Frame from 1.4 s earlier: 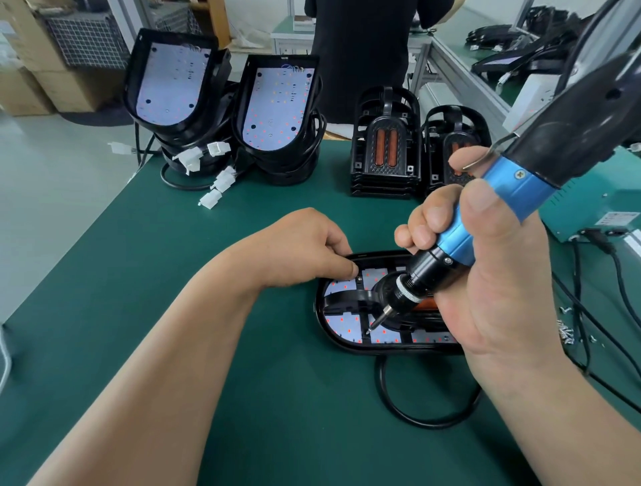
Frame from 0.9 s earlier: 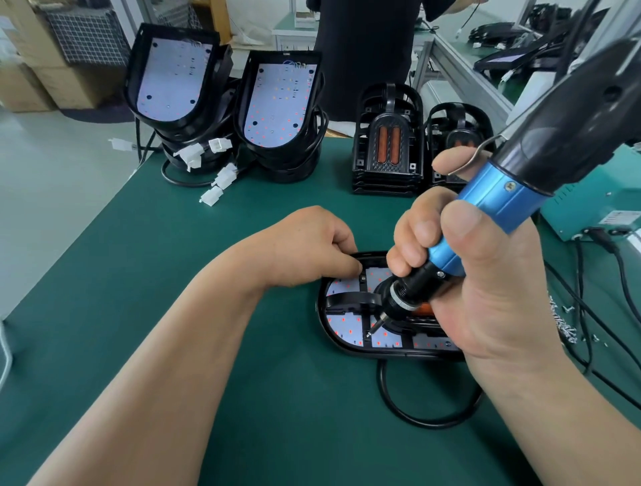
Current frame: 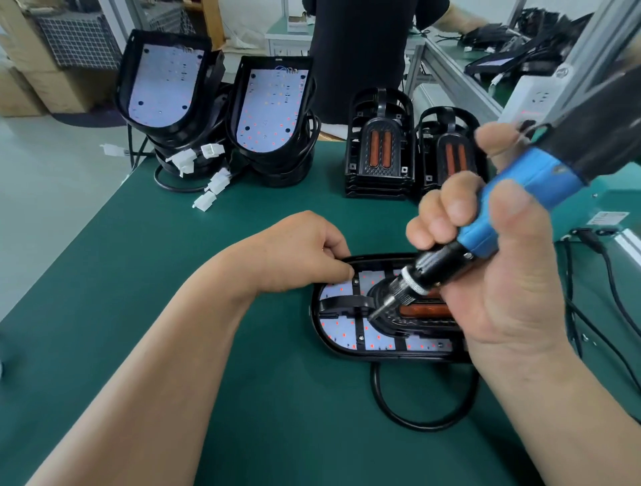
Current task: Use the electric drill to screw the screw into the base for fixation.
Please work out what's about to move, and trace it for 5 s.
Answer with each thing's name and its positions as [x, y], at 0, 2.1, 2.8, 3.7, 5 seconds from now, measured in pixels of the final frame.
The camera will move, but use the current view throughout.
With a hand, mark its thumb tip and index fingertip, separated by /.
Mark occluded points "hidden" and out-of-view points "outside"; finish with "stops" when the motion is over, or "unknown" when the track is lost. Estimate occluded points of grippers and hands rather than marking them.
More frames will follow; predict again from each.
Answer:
blue and black electric screwdriver: [526, 188] hidden [568, 194] [569, 192] hidden

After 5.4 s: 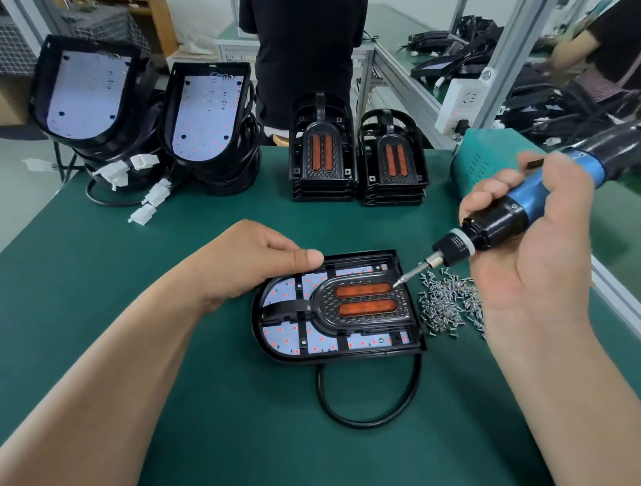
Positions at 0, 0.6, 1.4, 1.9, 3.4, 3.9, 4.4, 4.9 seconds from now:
blue and black electric screwdriver: hidden [547, 205] [540, 206] [531, 202] [538, 240] [509, 252] [507, 247] [511, 260]
assembled black lamp with orange reflectors: [340, 306] [340, 307] [341, 309] [341, 309] [344, 311] [345, 308] [343, 306] [323, 289]
left hand: [322, 259]/[312, 272] [324, 263]/[312, 270] [328, 263]/[312, 273] [327, 262]/[312, 274] [329, 272]/[317, 275] [328, 271]/[316, 280] [320, 275]/[284, 286] [303, 263]/[257, 272]

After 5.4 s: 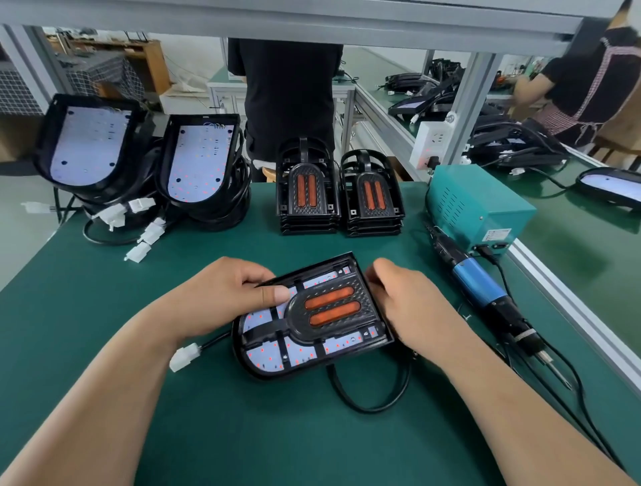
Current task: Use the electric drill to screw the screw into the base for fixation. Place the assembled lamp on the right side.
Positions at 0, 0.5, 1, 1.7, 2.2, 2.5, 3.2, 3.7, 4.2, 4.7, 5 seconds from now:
assembled black lamp with orange reflectors: [314, 317] [324, 317] [401, 245] outside outside outside [617, 264] stops
black lamp base with white LED board: [199, 161] [199, 161] [199, 161] [199, 161] [199, 161] [199, 161] [199, 161] [199, 161] [199, 161] [199, 156] [220, 174]
left hand: [293, 292]/[274, 301] [305, 291]/[261, 306] [261, 245]/[268, 277] [265, 252]/[261, 284] [254, 245]/[255, 277] [250, 243]/[260, 264] [241, 259]/[249, 245] [236, 252]/[240, 243] [232, 253]/[236, 247] [228, 250]/[237, 244] [222, 254]/[213, 239]
right hand: [366, 285]/[374, 292] [350, 286]/[333, 283] [446, 233]/[429, 217] outside outside outside [492, 229]/[484, 229] [264, 183]/[265, 193] [228, 122]/[245, 106] [224, 110]/[224, 103] [263, 127]/[267, 122]

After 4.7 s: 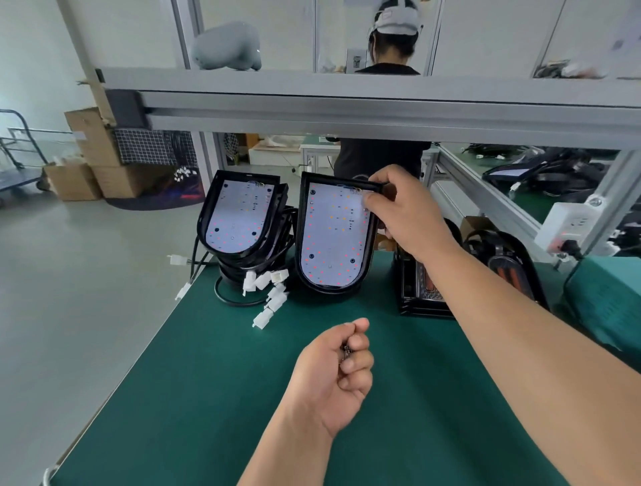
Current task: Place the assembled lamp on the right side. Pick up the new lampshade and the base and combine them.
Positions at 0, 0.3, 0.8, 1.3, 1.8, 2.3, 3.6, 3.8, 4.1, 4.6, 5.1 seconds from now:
black lamp base with white LED board: [335, 233] [386, 269] [460, 429] [453, 431] [455, 439] [455, 443] [477, 475] [472, 473] [471, 470] [475, 483] outside
black lampshade with orange reflectors: [423, 276] [423, 276] [423, 276] [423, 276] [423, 276] [428, 260] [473, 443] [469, 459] [471, 460] [484, 480] [494, 481]
handful of small silver screws: [346, 352] hidden hidden hidden hidden hidden hidden hidden hidden hidden [352, 368]
left hand: [357, 334]/[366, 328] [351, 337]/[349, 324] [349, 314]/[363, 324] [414, 372]/[403, 374] [417, 374]/[401, 383] [411, 386]/[404, 387] [416, 346]/[395, 400] [431, 382]/[400, 409] [426, 395]/[423, 392] [423, 407]/[414, 401] [369, 359]/[384, 360]
right hand: [368, 194]/[368, 187] [442, 229]/[446, 224] [533, 438]/[538, 442] [554, 471]/outside [498, 292]/[523, 310] [391, 274]/[453, 243] outside/[452, 402] outside/[442, 417] outside/[444, 431] [529, 450]/[502, 401] outside

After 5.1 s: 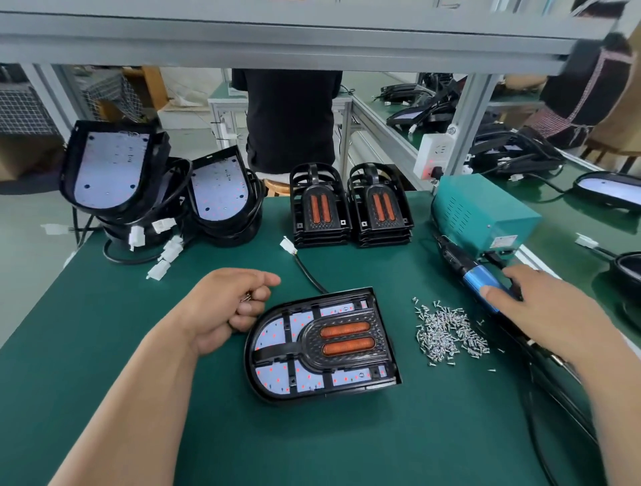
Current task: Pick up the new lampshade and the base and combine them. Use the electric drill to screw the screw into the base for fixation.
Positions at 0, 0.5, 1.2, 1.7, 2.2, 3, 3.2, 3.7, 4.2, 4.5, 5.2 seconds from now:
blue and black electric screwdriver: [487, 286] [492, 287] [516, 254] [448, 211] [405, 208] [393, 212] [392, 212] [391, 216] [420, 218] [455, 217] [454, 214]
handful of small silver screws: [246, 297] [247, 291] [249, 282] hidden hidden hidden hidden hidden hidden hidden hidden
small silver screw: hidden hidden hidden hidden [291, 275] [297, 277] [298, 275] [301, 277] [318, 277] [349, 288] [364, 303]
left hand: [261, 286]/[277, 285] [270, 271]/[275, 285] [261, 265]/[267, 268] [265, 264]/[272, 268] [287, 282]/[300, 278] [294, 278]/[294, 292] [293, 279]/[295, 293] [296, 280]/[298, 295] [296, 273]/[304, 288] [313, 304]/[315, 306] [318, 304]/[316, 310]
right hand: [484, 290]/[505, 289] [475, 293]/[505, 307] [507, 247]/[478, 247] [424, 182]/[429, 188] [389, 179]/[393, 186] [374, 190]/[378, 193] [371, 193]/[379, 194] [370, 194]/[377, 198] [409, 189]/[407, 196] [441, 187]/[442, 193] [431, 192]/[434, 191]

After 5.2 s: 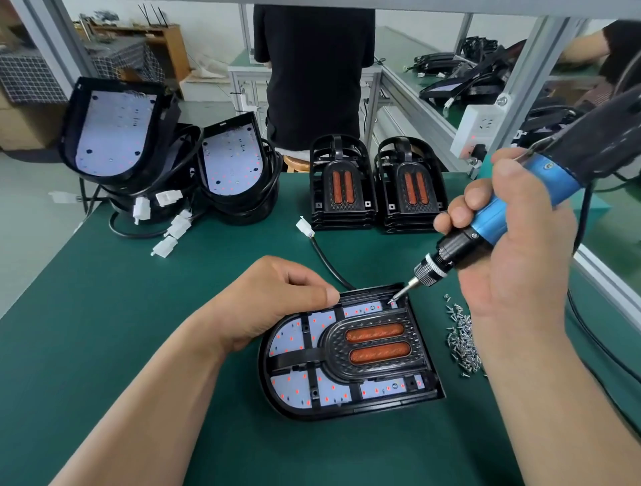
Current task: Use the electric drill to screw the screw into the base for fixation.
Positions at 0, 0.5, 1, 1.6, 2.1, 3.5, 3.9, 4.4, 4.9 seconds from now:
blue and black electric screwdriver: [526, 198] [513, 197] [500, 195] [508, 193] [553, 200] [456, 214] stops
black lamp base with white LED board: [351, 353] [352, 350] [354, 351] [355, 357] [357, 360] [354, 365] stops
black lampshade with orange reflectors: [359, 348] [360, 345] [362, 344] [363, 350] [365, 355] [362, 360] stops
left hand: [336, 298]/[333, 304] [339, 295]/[334, 303] [342, 306]/[328, 309] [346, 308]/[334, 309] [351, 305]/[341, 310] [314, 259]/[325, 275] [316, 285]/[334, 276] [320, 283]/[323, 281] [321, 286]/[323, 277]
right hand: [490, 169]/[493, 168] [468, 173]/[471, 165] [449, 177]/[459, 166] [448, 193]/[463, 176] [516, 174]/[513, 158] [436, 181]/[439, 187] [438, 180]/[442, 187] [436, 179]/[441, 186] [432, 182]/[436, 187]

